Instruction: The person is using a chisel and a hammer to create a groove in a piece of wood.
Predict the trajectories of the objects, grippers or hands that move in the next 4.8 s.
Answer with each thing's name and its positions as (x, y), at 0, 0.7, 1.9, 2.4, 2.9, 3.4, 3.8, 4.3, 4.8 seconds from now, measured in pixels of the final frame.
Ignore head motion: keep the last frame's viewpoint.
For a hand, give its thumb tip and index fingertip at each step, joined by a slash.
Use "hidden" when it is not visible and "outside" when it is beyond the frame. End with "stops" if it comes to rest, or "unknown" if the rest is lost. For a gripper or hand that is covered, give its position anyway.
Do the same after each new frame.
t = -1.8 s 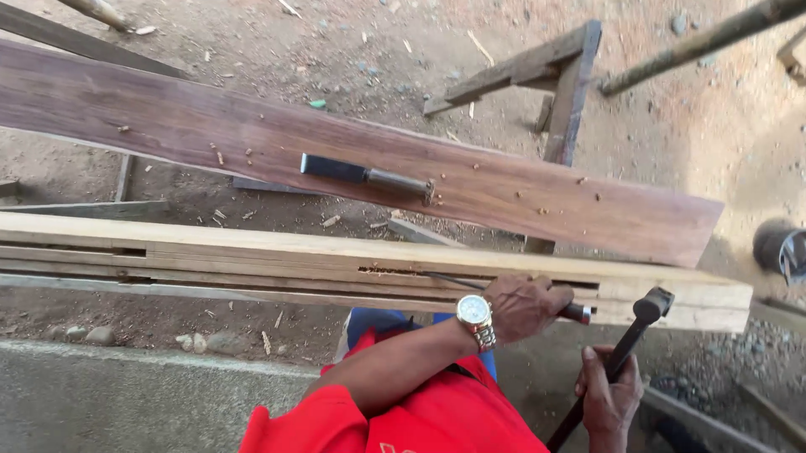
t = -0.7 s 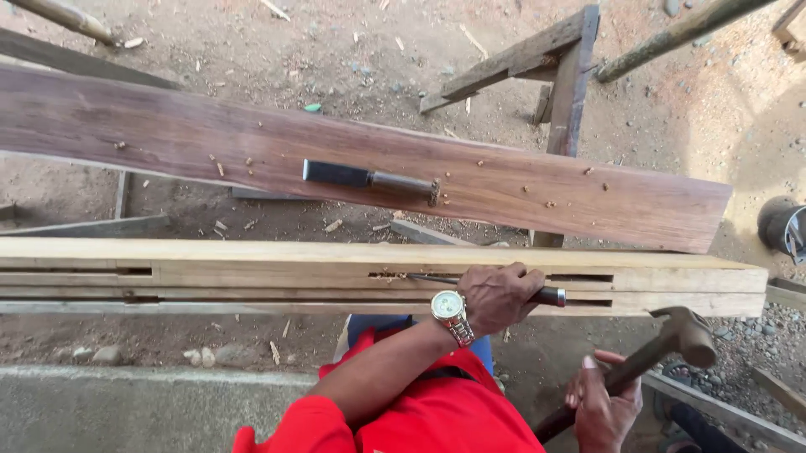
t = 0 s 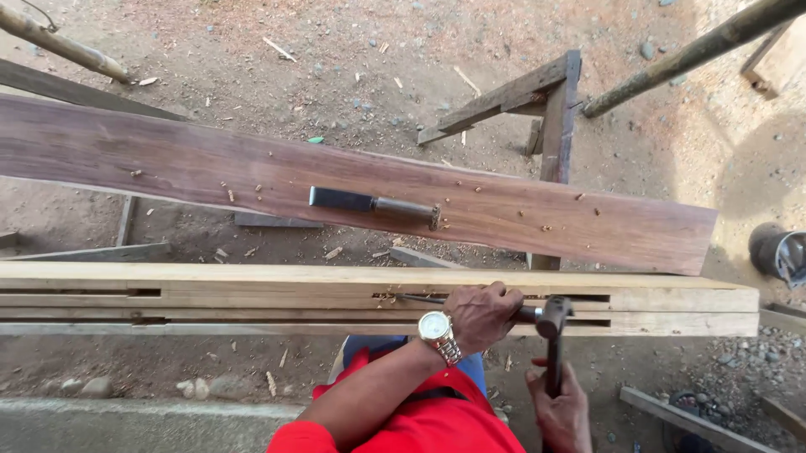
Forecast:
dark claw hammer: (554, 352) (555, 358) (641, 376) (589, 360) (595, 361) (595, 361) (537, 353) (528, 335) (541, 333)
narrow chisel with dark metal-capped handle: (472, 306) (473, 300) (509, 310) (494, 299) (489, 298) (482, 296) (454, 295) (454, 290) (479, 262)
left hand: (520, 319)/(511, 303) (512, 312)/(502, 301) (557, 324)/(547, 306) (538, 305)/(529, 292) (532, 306)/(524, 291) (522, 299)/(511, 286) (501, 300)/(490, 289) (462, 308)/(461, 293) (494, 273)/(487, 256)
right hand: (526, 378)/(529, 367) (528, 372)/(531, 363) (602, 370)/(614, 364) (560, 365)/(567, 355) (562, 365)/(568, 353) (559, 362)/(565, 351) (520, 361)/(525, 356) (516, 356)/(527, 352) (527, 350)/(536, 348)

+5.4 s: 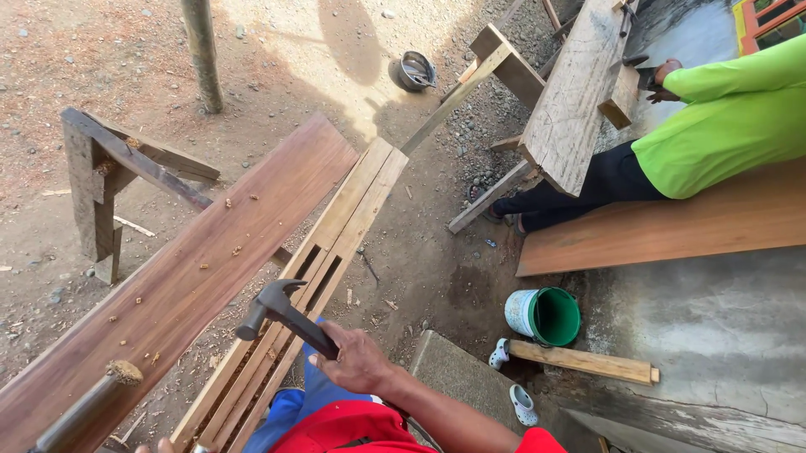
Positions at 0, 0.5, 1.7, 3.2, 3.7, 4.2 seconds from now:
dark claw hammer: (305, 330) (288, 380) (262, 419) hidden hidden (231, 364)
right hand: (313, 361)/(319, 338) (310, 384)/(305, 371) (285, 427)/(274, 405) unknown

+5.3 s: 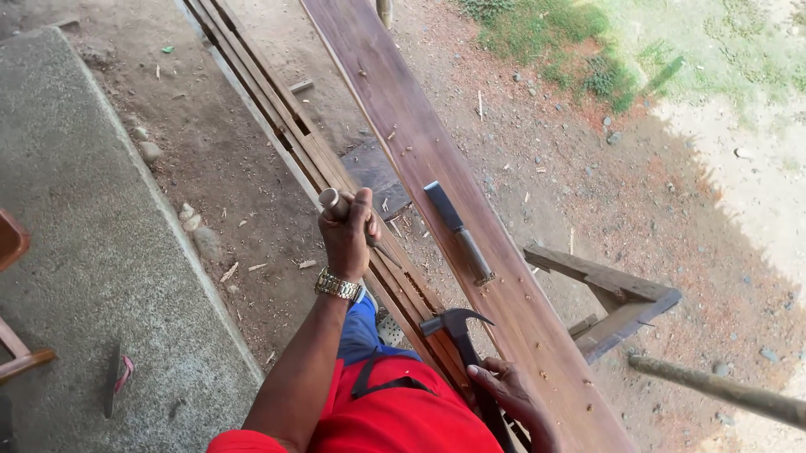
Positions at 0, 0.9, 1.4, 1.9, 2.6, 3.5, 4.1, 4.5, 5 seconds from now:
dark claw hammer: (471, 362) (472, 360) (478, 354) (493, 338) (534, 195) (478, 217) (488, 253) (526, 240) (506, 253)
narrow chisel with dark metal-capped handle: (355, 226) (358, 226) (365, 219) (390, 218) (385, 215) (389, 223) (388, 242) (388, 239) (381, 241)
left hand: (368, 194)/(363, 206) (367, 194)/(361, 209) (383, 195)/(377, 203) (418, 201)/(412, 214) (414, 201)/(407, 218) (413, 216)/(408, 208) (412, 241)/(413, 232) (409, 237)/(412, 231) (403, 235)/(400, 230)
right hand: (473, 366)/(478, 384) (468, 367)/(476, 377) (469, 381)/(484, 362) (495, 364)/(507, 345) (514, 250)/(554, 182) (513, 246)/(493, 183) (508, 255)/(483, 208) (533, 250)/(554, 201) (526, 253)/(514, 213)

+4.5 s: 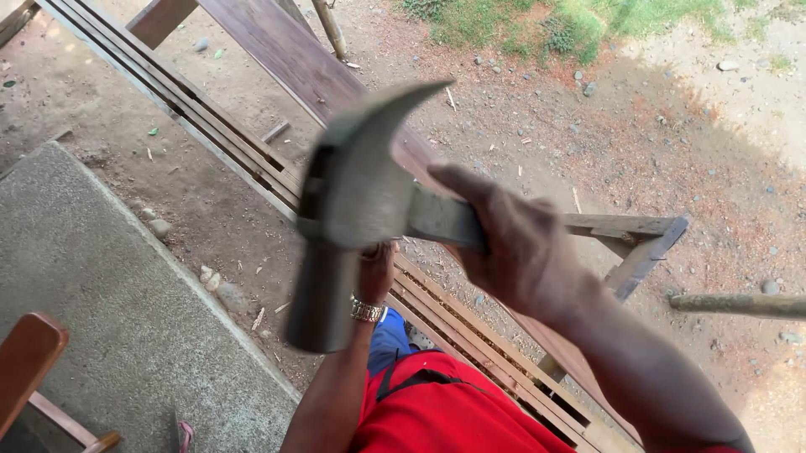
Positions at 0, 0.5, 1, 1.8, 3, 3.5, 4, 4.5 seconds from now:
dark claw hammer: (435, 218) (447, 234) (442, 257) (458, 255) (464, 257) (456, 259) (445, 243) (414, 238)
narrow chisel with dark metal-capped handle: (373, 253) (368, 256) (372, 267) (442, 321) (339, 242) (357, 233) (359, 247) (361, 259)
left hand: (392, 246)/(393, 239) (386, 246)/(383, 241) (391, 258)/(394, 249) (425, 258)/(421, 276) (337, 210)/(338, 231) (374, 211)/(369, 222) (391, 232)/(390, 221) (381, 241)/(382, 253)
right hand: (450, 225)/(440, 177) (465, 230)/(445, 196) (466, 255)/(450, 233) (488, 265)/(466, 227) (484, 279)/(471, 243) (473, 280)/(460, 246) (463, 280)/(457, 214) (435, 264)/(423, 193)

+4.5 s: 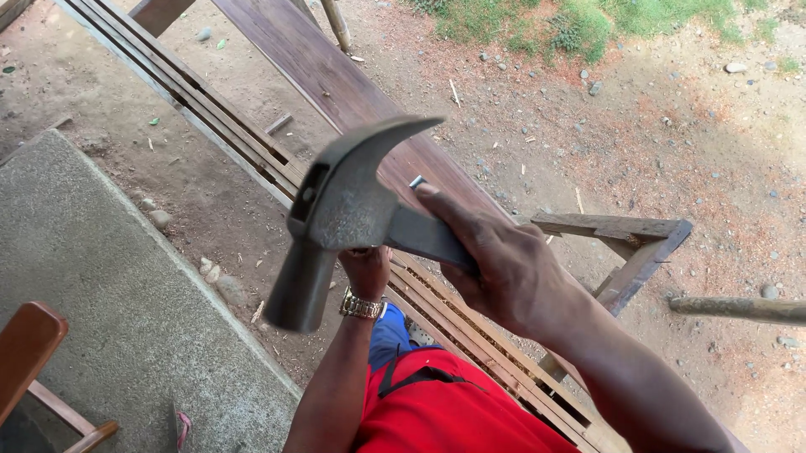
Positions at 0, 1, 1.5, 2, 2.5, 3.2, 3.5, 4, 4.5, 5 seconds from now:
dark claw hammer: (422, 235) (442, 250) (421, 238) (425, 240) (438, 253) (463, 242) (468, 250) (469, 250) (466, 252) (458, 253)
narrow chisel with dark metal-capped handle: (364, 255) (373, 255) (374, 256) (373, 254) (375, 253) (416, 279) (347, 243) (347, 237) stops
left hand: (384, 237)/(385, 249) (390, 225)/(390, 212) (390, 236)/(387, 225) (391, 237)/(388, 250) (397, 240)/(395, 218) (384, 225)/(383, 243) (330, 206)/(339, 229) (352, 209)/(348, 225) (352, 209)/(348, 226) (359, 207)/(357, 223)
right hand: (442, 262)/(432, 190) (470, 248)/(423, 214) (447, 251)/(426, 194) (467, 254)/(428, 193) (463, 266)/(427, 216) (485, 268)/(471, 214) (480, 275)/(475, 225) (474, 271)/(473, 221) (474, 274)/(472, 225) (466, 277)/(461, 227)

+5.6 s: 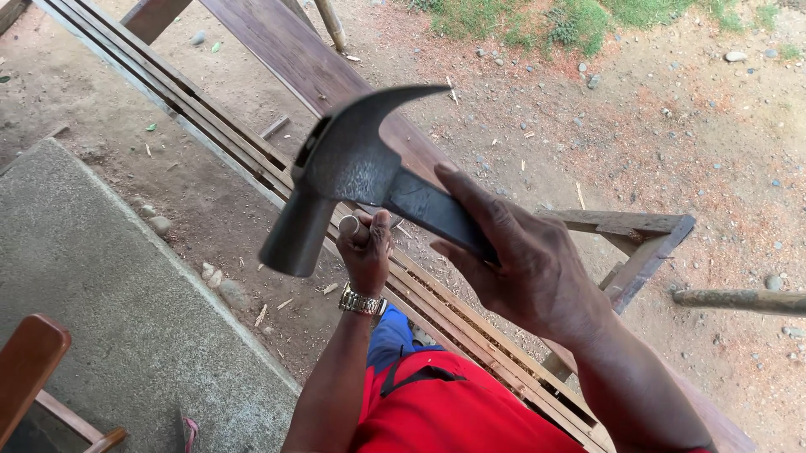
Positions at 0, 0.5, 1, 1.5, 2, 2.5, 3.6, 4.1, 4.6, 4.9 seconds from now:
dark claw hammer: (431, 209) (444, 246) (419, 234) (429, 221) (456, 246) (421, 237) (430, 241) (453, 253) (512, 264) (510, 270)
narrow chisel with dark metal-capped handle: (361, 239) (369, 252) (367, 255) (367, 245) (372, 258) (371, 252) (367, 249) (435, 315) (358, 222) (350, 225)
left hand: (384, 216)/(379, 228) (396, 241)/(394, 218) (389, 234)/(378, 236) (387, 227)/(387, 240) (390, 235)/(391, 223) (391, 234)/(391, 238) (389, 238)/(383, 229) (468, 310)/(447, 319) (366, 193)/(364, 217) (367, 201)/(362, 219)
right hand: (437, 253)/(450, 169) (470, 247)/(424, 205) (444, 244)/(427, 186) (461, 242)/(434, 174) (475, 238)/(419, 210) (458, 254)/(422, 200) (464, 253)/(426, 202) (470, 275)/(463, 243) (493, 293)/(509, 290) (491, 297)/(503, 284)

